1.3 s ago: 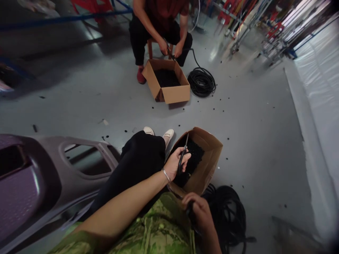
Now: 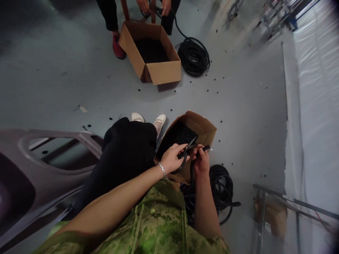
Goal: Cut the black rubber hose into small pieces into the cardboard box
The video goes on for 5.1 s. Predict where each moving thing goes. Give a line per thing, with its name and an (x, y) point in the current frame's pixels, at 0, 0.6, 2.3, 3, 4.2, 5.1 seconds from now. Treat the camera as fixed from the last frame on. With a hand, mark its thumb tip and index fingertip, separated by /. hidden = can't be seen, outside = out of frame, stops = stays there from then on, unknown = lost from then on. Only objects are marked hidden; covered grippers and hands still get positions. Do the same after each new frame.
black scissors: (186, 150) (183, 148) (178, 144) (183, 148) (185, 156) (185, 157)
black rubber hose: (204, 150) (197, 148) (274, 161) (198, 143) (195, 149) (194, 149)
left hand: (188, 158)/(190, 146) (192, 151)/(190, 147) (184, 148)/(182, 143) (184, 152)/(185, 146) (187, 161)/(190, 151) (186, 161)/(190, 151)
right hand: (200, 148)/(197, 146) (198, 149)/(192, 148) (261, 155)/(264, 148) (197, 145)/(194, 145) (195, 149)/(193, 147) (194, 150)/(191, 150)

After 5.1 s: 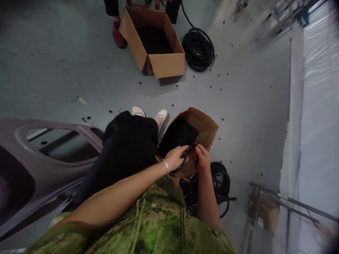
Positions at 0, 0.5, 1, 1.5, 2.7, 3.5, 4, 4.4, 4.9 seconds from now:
black rubber hose: (195, 147) (195, 146) (192, 146) (192, 147) (187, 149) stops
left hand: (187, 158)/(192, 148) (186, 158)/(191, 149) (183, 155)/(184, 154) (184, 156)/(182, 157) (183, 157)/(180, 157) (180, 161)/(178, 160) (182, 157)/(180, 156) (180, 158)/(179, 157) (183, 156)/(181, 156)
right hand: (196, 147)/(193, 147) (194, 147)/(191, 146) (191, 147)/(187, 144) (192, 147)/(188, 146) (187, 149)/(185, 147) (186, 150)/(184, 149) (185, 150)/(185, 148) stops

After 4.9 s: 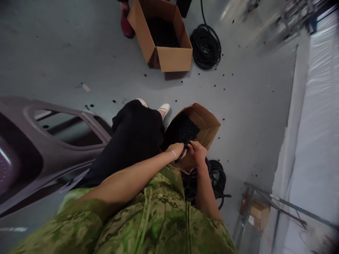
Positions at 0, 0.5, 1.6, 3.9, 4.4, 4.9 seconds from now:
black rubber hose: (189, 144) (190, 144) (189, 144) hidden (193, 153) (202, 147)
left hand: (186, 150)/(182, 150) (183, 155)/(180, 155) (184, 153)/(181, 154) (185, 152)/(182, 151) (188, 152)/(186, 149) (189, 152)/(192, 147)

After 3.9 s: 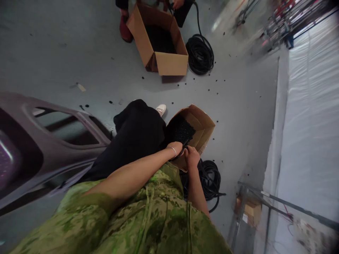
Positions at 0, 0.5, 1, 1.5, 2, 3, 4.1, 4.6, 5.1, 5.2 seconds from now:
black rubber hose: hidden (190, 152) (199, 145) (199, 145) (197, 145) (195, 145) hidden (190, 143) stops
left hand: (183, 151)/(179, 150) (186, 150)/(183, 148) (187, 150)/(190, 146) unknown

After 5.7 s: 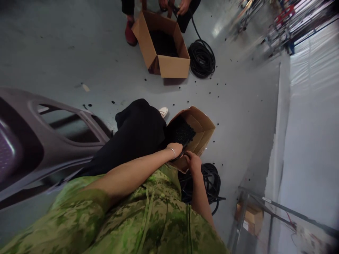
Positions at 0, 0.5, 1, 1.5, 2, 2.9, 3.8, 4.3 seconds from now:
black rubber hose: (186, 155) (192, 149) (197, 145) (194, 146) (194, 146) (191, 146) stops
left hand: (181, 154)/(179, 151) (181, 151)/(181, 145) (184, 152)/(184, 145) (185, 154)/(185, 146) (184, 154)/(184, 146) (181, 154)/(181, 148) (184, 152)/(183, 146) (183, 152)/(180, 150)
right hand: (185, 155)/(185, 152) (191, 150)/(189, 147) (197, 146)/(193, 144) (194, 145)/(191, 145) (193, 146)/(191, 148) (190, 146)/(189, 151) (190, 145)/(188, 143) (190, 145)/(189, 142)

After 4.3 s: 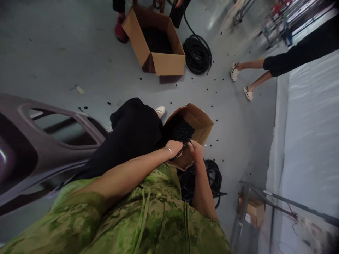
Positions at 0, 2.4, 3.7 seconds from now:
black scissors: (183, 147) (182, 146) (191, 145)
black rubber hose: (190, 143) (188, 142) (198, 146)
left hand: (182, 150)/(179, 148) (182, 149)/(180, 148) (188, 148)/(186, 140)
right hand: (189, 143)/(188, 140) (189, 141)/(188, 139) (196, 143)/(194, 140)

